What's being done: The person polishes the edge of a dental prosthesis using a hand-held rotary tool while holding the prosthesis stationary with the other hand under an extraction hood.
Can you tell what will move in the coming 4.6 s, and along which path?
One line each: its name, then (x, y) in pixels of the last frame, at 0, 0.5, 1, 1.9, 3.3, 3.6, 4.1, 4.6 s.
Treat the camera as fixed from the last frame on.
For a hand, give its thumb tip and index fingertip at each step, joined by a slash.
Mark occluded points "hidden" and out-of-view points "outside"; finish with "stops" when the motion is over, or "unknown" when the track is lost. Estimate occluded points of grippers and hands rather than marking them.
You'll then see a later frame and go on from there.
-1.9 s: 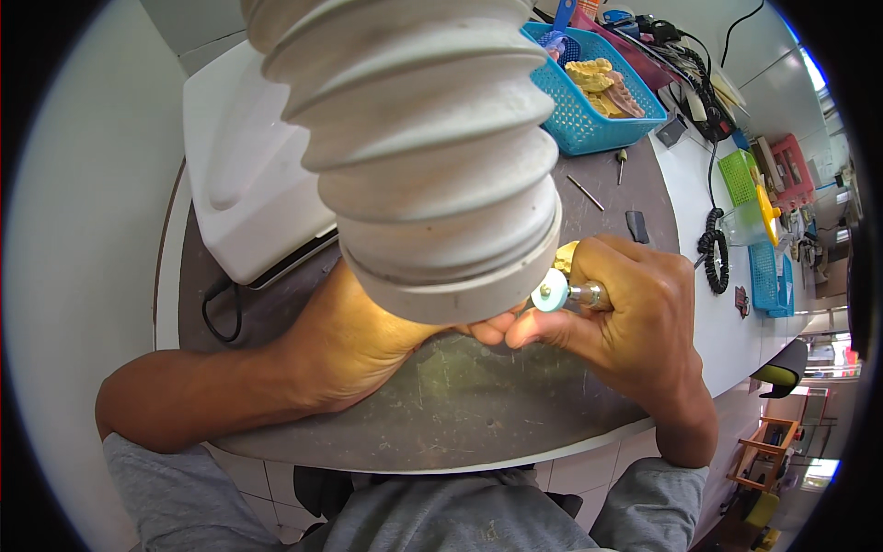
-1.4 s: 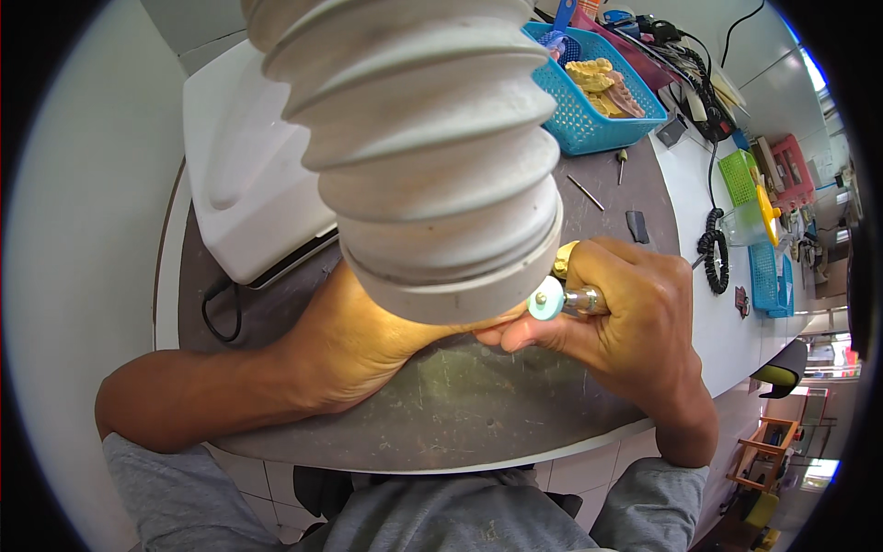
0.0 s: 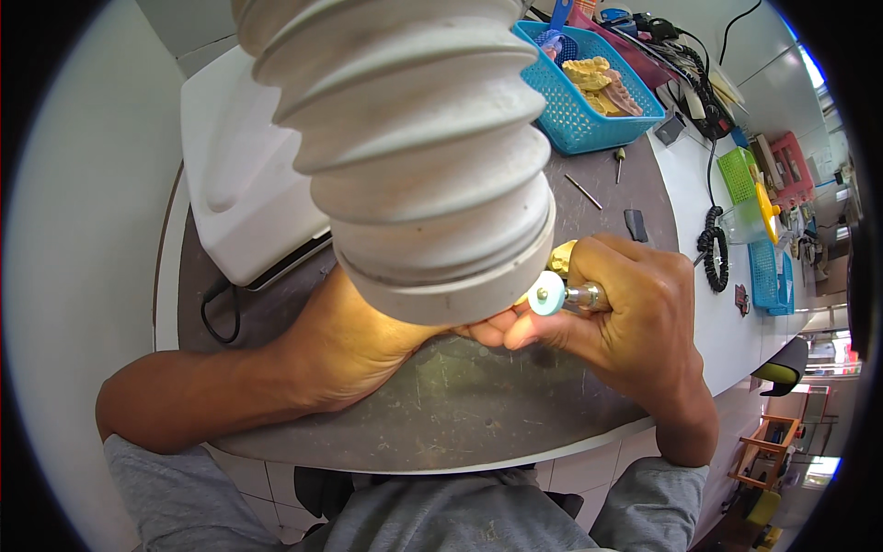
rotary handpiece with blue polishing wheel: (584, 298) (583, 298) (582, 290) (633, 311) (632, 292) (600, 287) (587, 287) (583, 299)
left hand: (482, 287)/(508, 268) (486, 293)/(508, 271) (481, 284)/(513, 261) (496, 274)/(513, 252) (526, 308)/(528, 259) (515, 299)/(519, 268) (510, 295)/(507, 269) (518, 317)/(514, 275)
right hand: (512, 339)/(571, 282) (511, 339)/(573, 285) (512, 337)/(573, 281) (518, 328)/(576, 265) (534, 328)/(585, 306) (513, 356)/(594, 293) (504, 343)/(594, 299) (494, 356)/(591, 307)

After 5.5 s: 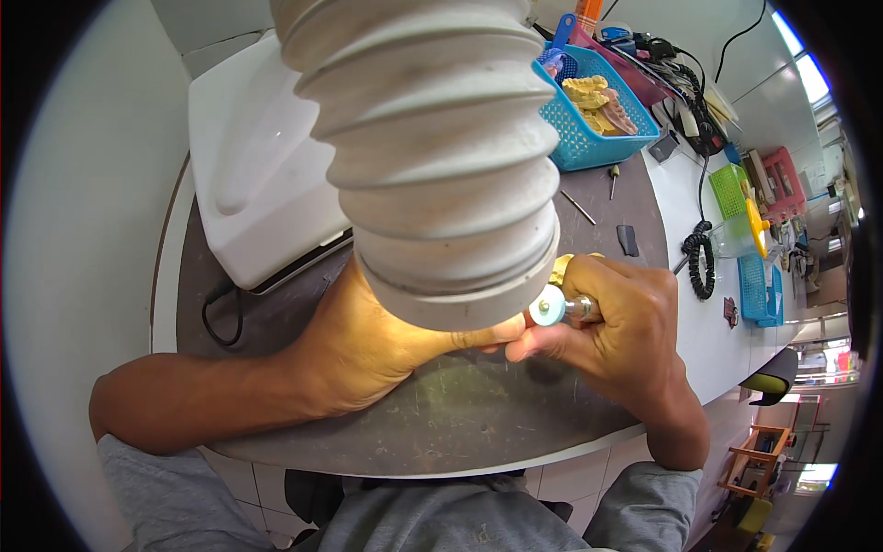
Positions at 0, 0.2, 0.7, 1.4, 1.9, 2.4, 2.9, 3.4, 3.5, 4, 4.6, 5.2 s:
left hand: (503, 317)/(518, 287) (522, 327)/(513, 277) (485, 315)/(506, 284) (499, 319)/(515, 288) (503, 319)/(517, 289) (509, 319)/(518, 287) (512, 327)/(527, 292) (520, 327)/(525, 292) (517, 327)/(513, 292) (515, 334)/(520, 292) (497, 328)/(515, 293) (495, 334)/(515, 300)
right hand: (507, 352)/(564, 301) (491, 361)/(587, 322) (499, 352)/(584, 315) (494, 354)/(587, 318) (491, 357)/(587, 321) (518, 340)/(561, 296) (502, 353)/(589, 319) (505, 348)/(590, 317) (510, 343)/(584, 311) (507, 346)/(585, 316) (509, 346)/(588, 313) (503, 356)/(590, 321)

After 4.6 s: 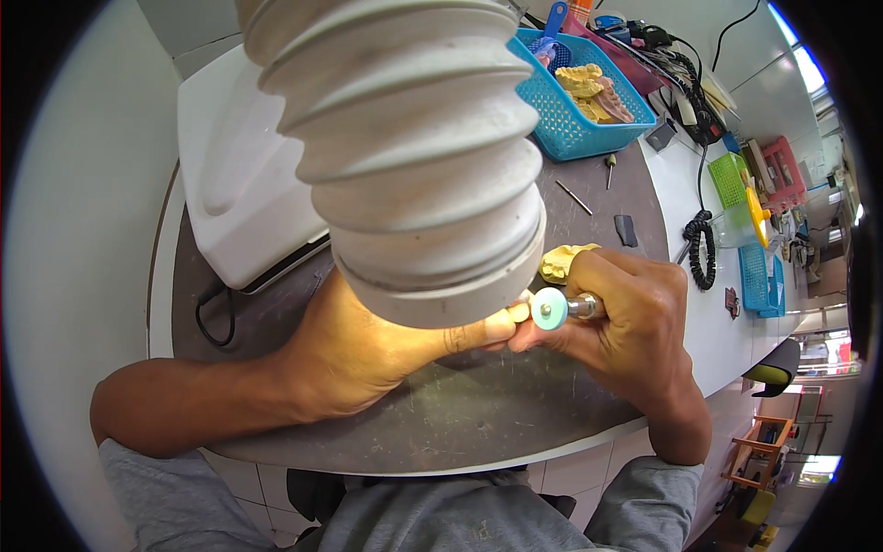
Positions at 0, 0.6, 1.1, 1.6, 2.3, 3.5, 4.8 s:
rotary handpiece with blue polishing wheel: (582, 306) (577, 316) (579, 312) (581, 315) (584, 309) (611, 303) (606, 352)
left hand: (490, 323)/(508, 287) (488, 330)/(508, 294) (488, 330)/(506, 294) (494, 337)/(505, 299) (503, 342)/(505, 297) (491, 317)/(505, 293) (492, 319)/(505, 292)

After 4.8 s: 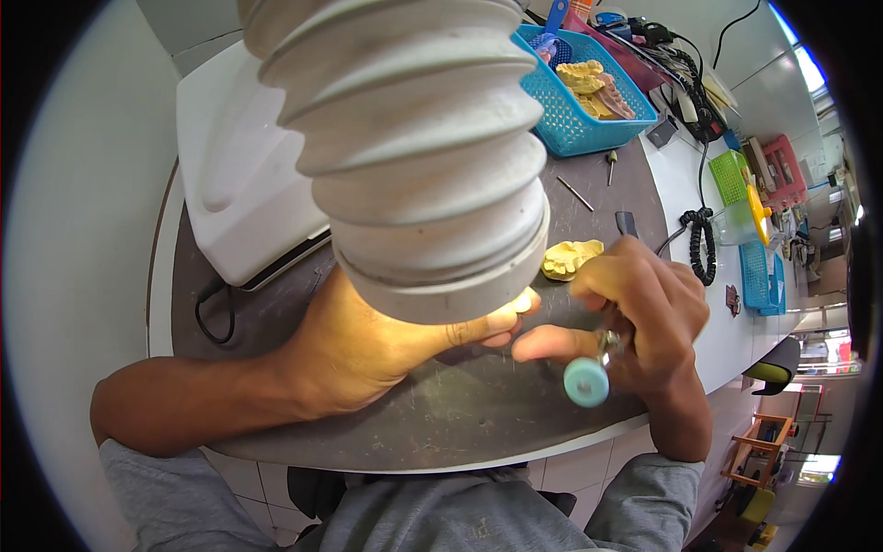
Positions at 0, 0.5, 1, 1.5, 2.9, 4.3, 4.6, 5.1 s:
rotary handpiece with blue polishing wheel: (607, 348) (606, 377) (610, 362) (610, 376) (611, 382) (603, 371) (599, 374) (643, 334)
left hand: (493, 316)/(506, 288) (488, 305)/(502, 280) (486, 304)/(492, 272) (495, 294)/(507, 281) (504, 304)/(513, 291) (500, 308)/(508, 280) (510, 320)/(517, 280) (485, 281)/(497, 242)
right hand: (509, 349)/(578, 296) (519, 332)/(534, 281) (511, 329)/(546, 263) (517, 323)/(544, 278) (512, 328)/(549, 301) (527, 329)/(535, 292) (526, 333)/(538, 299) (549, 289)/(584, 274)

